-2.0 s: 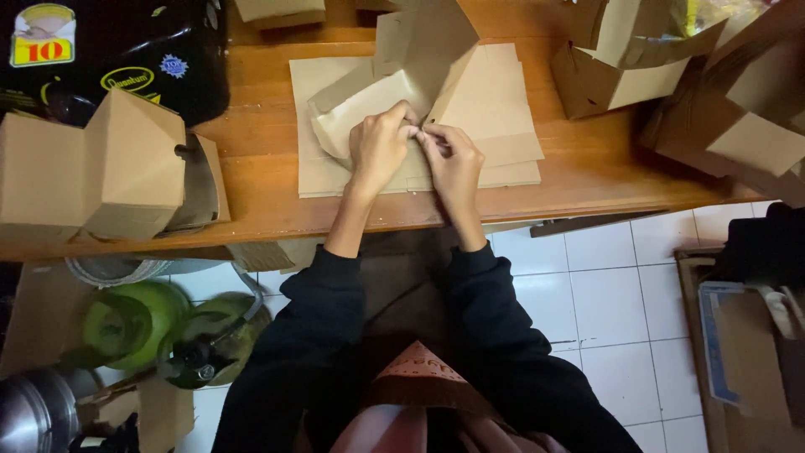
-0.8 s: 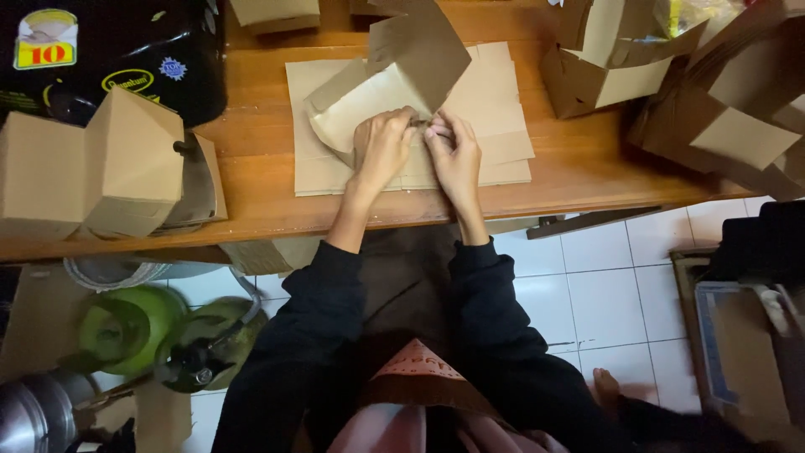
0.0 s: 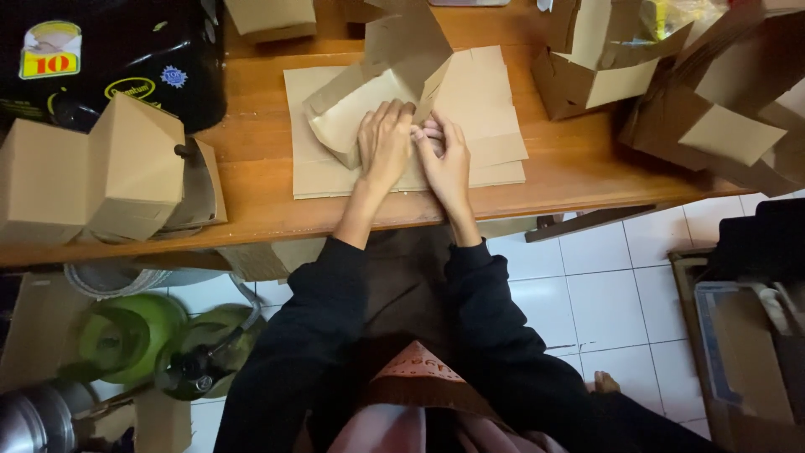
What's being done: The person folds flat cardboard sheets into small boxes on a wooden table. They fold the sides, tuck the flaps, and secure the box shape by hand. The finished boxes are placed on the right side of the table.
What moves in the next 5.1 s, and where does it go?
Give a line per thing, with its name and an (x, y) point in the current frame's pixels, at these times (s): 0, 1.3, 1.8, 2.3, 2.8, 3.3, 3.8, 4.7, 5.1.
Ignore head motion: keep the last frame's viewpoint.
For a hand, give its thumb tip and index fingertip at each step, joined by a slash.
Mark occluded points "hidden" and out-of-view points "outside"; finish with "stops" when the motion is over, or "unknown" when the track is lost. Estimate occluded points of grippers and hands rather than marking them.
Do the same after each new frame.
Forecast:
brown cardboard clamshell box: (381, 86) (364, 105) (371, 94) (372, 94) (372, 94) (368, 96) (366, 96) (363, 100) (358, 70)
left hand: (410, 126)/(413, 111) (407, 105)/(406, 107) (399, 105)/(397, 104) (397, 106)/(396, 105) (404, 113)/(405, 111) (400, 112)/(403, 108) (402, 114)/(405, 95) (417, 111)/(409, 114) (409, 128)/(418, 131)
right hand: (414, 134)/(432, 113) (426, 118)/(432, 106) (421, 110)/(422, 108) (412, 107)/(417, 106) (414, 113)/(418, 107) (413, 113)/(416, 111) (416, 109)/(418, 104) (411, 118)/(437, 98) (445, 113)/(446, 85)

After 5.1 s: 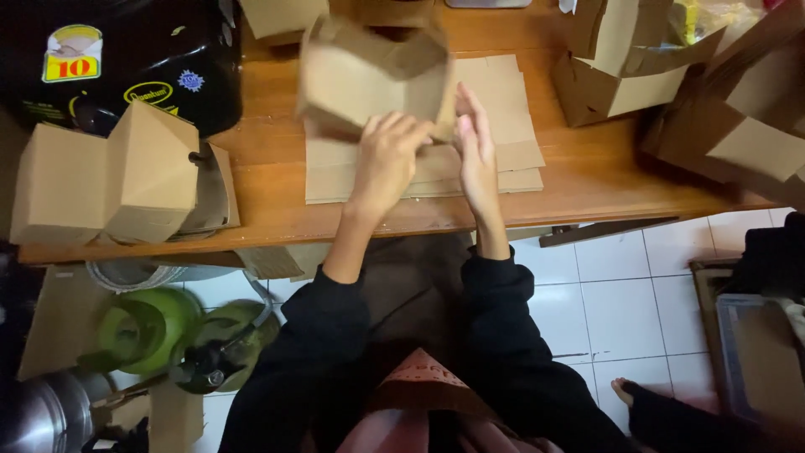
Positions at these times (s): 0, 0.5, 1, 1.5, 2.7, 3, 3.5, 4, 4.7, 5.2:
brown cardboard clamshell box: (375, 78) (396, 99) (419, 106) (412, 112) (372, 106) (376, 108) (387, 103) (392, 104) (393, 101) (400, 92)
left hand: (424, 136)/(434, 140) (396, 172)/(393, 179) (426, 176)/(427, 168) (400, 167)/(399, 175) (390, 151)/(381, 145) (392, 153)/(387, 156) (390, 148)/(384, 148) (396, 143)/(389, 149) (399, 143)/(405, 140) (413, 140)/(405, 130)
right hand: (462, 122)/(464, 93) (440, 127)/(447, 106) (441, 143)/(445, 143) (440, 153)/(440, 147) (415, 146)/(418, 147) (417, 150)/(417, 151) (419, 153)/(419, 145) (424, 157)/(423, 151) (421, 147)/(423, 140) (421, 137)/(422, 133)

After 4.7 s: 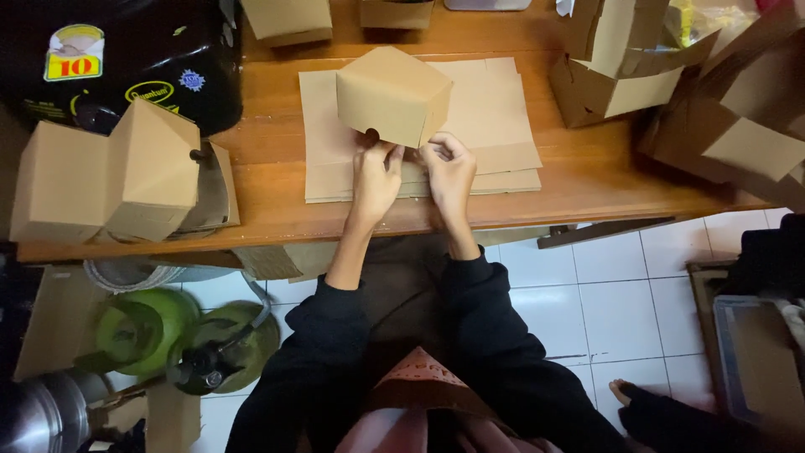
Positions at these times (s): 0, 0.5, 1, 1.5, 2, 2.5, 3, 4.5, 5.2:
brown cardboard clamshell box: (394, 101) (401, 92) (430, 81) (436, 87) (443, 108) (416, 135) (431, 138) (563, 111) (505, 98)
stack of nested cardboard boxes: (618, 64) (618, 64) (618, 64) (618, 64) (618, 64) (618, 64) (618, 64) (623, 30) (626, 36)
left hand: (400, 142)/(405, 139) (414, 139)/(405, 130) (421, 143)/(414, 142) (422, 154)/(435, 148) (410, 125)/(407, 122) (397, 92)/(388, 40) (398, 77)/(407, 53) (551, 45)/(553, 5) (478, 30)/outside
right hand: (421, 147)/(423, 140) (422, 137)/(422, 132) (433, 139)/(416, 131) (454, 102)/(523, 69) (481, 104)/(518, 53) (457, 119)/(480, 52) (466, 102)/(481, 58) (591, 64)/(587, 58) (575, 66)/(578, 64)

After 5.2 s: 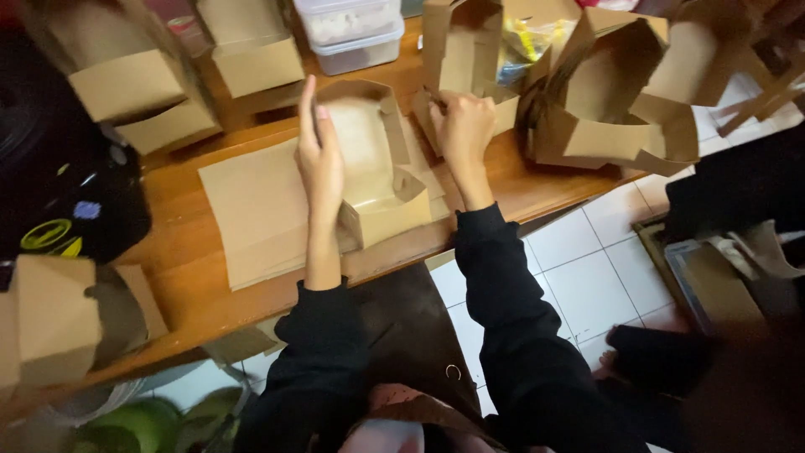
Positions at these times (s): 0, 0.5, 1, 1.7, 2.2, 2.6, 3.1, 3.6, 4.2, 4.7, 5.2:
brown cardboard clamshell box: (367, 159) (253, 217) (216, 282) (200, 260) (185, 249) (179, 254) (262, 230) (238, 234) (231, 258) (258, 219) (242, 212)
stack of nested cardboard boxes: (468, 73) (375, 135) (281, 201) (278, 220) (287, 226) (275, 231) (274, 215) (248, 218) (240, 244) (264, 209) (246, 204)
left hand: (320, 112)/(311, 81) (204, 157)/(182, 124) (207, 179)/(193, 144) (182, 169)/(186, 139) (182, 158)/(195, 128) (166, 171)/(196, 129) (269, 179)/(216, 129) (197, 158)/(180, 126) (214, 156)/(221, 140) (250, 168)/(203, 122) (213, 178)/(182, 149)
right hand: (436, 107)/(437, 104) (353, 152)/(373, 178) (278, 245)/(294, 247) (309, 149)/(310, 142) (312, 151)/(272, 114) (306, 155)/(270, 116) (323, 126)/(317, 81) (298, 145)/(300, 143) (289, 155)/(256, 124) (331, 131)/(306, 77) (284, 182)/(278, 148)

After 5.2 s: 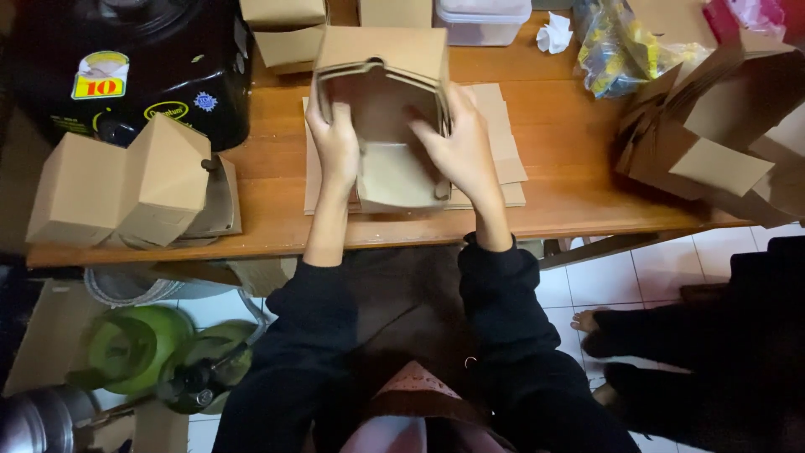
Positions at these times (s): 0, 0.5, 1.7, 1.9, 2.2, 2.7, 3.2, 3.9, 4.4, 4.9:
brown cardboard clamshell box: (390, 126) (400, 138) (506, 82) (506, 81) (629, 147) stops
stack of nested cardboard boxes: (391, 121) (401, 133) (510, 76) (510, 75) (641, 142) stops
flat die-cut cardboard sheet: (414, 143) (414, 143) (414, 143) (414, 143) (414, 143) (414, 143) (433, 147) (417, 161) (425, 156) (423, 147)
left hand: (338, 103)/(319, 70) (362, 103)/(372, 129) (471, 68)/(468, 47) (472, 71)/(463, 48) (500, 105)/(469, 42) (419, 200)/(407, 148) (404, 174)/(405, 179) (367, 242)/(345, 181) (361, 200)/(357, 212) (405, 199)/(405, 194)
right hand: (414, 119)/(418, 86) (441, 115)/(435, 112) (518, 117)/(537, 99) (508, 118)/(534, 100) (515, 142)/(542, 123) (544, 177)/(544, 170) (438, 190)/(448, 163) (428, 183)/(425, 188) (425, 202)/(429, 186) (424, 217)/(446, 217)

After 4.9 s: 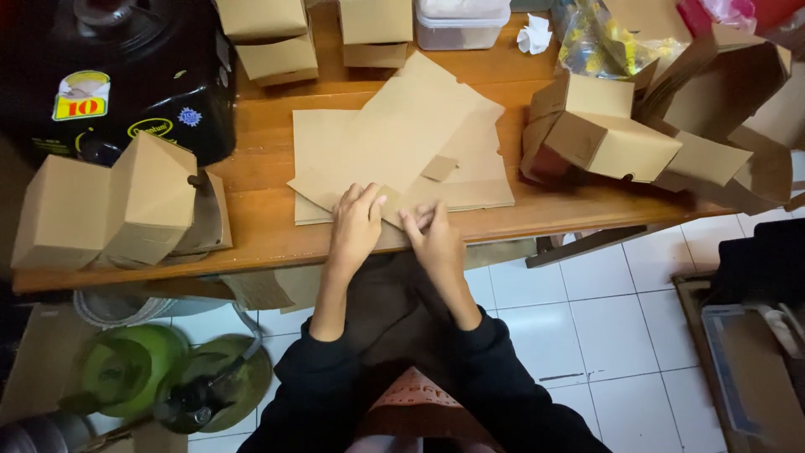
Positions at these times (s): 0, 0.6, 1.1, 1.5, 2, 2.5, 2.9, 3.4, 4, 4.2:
flat die-cut cardboard sheet: (392, 145) (405, 146) (415, 145) (414, 146) (416, 146) (421, 143) (419, 144) (419, 140) (415, 137) (411, 139)
left hand: (382, 199)/(382, 194) (401, 197)/(393, 207) (405, 193)/(398, 199) (406, 190)/(397, 200) (405, 191)/(398, 200) (408, 203)/(413, 204) (401, 199)/(408, 196) (399, 194)/(405, 190) stops
right hand: (402, 216)/(425, 215) (414, 214)/(422, 214) (416, 208)/(418, 212) (412, 205)/(416, 213) (413, 209)/(417, 215) (413, 204)/(416, 212) (415, 211)/(416, 204) (414, 204)/(414, 199) stops

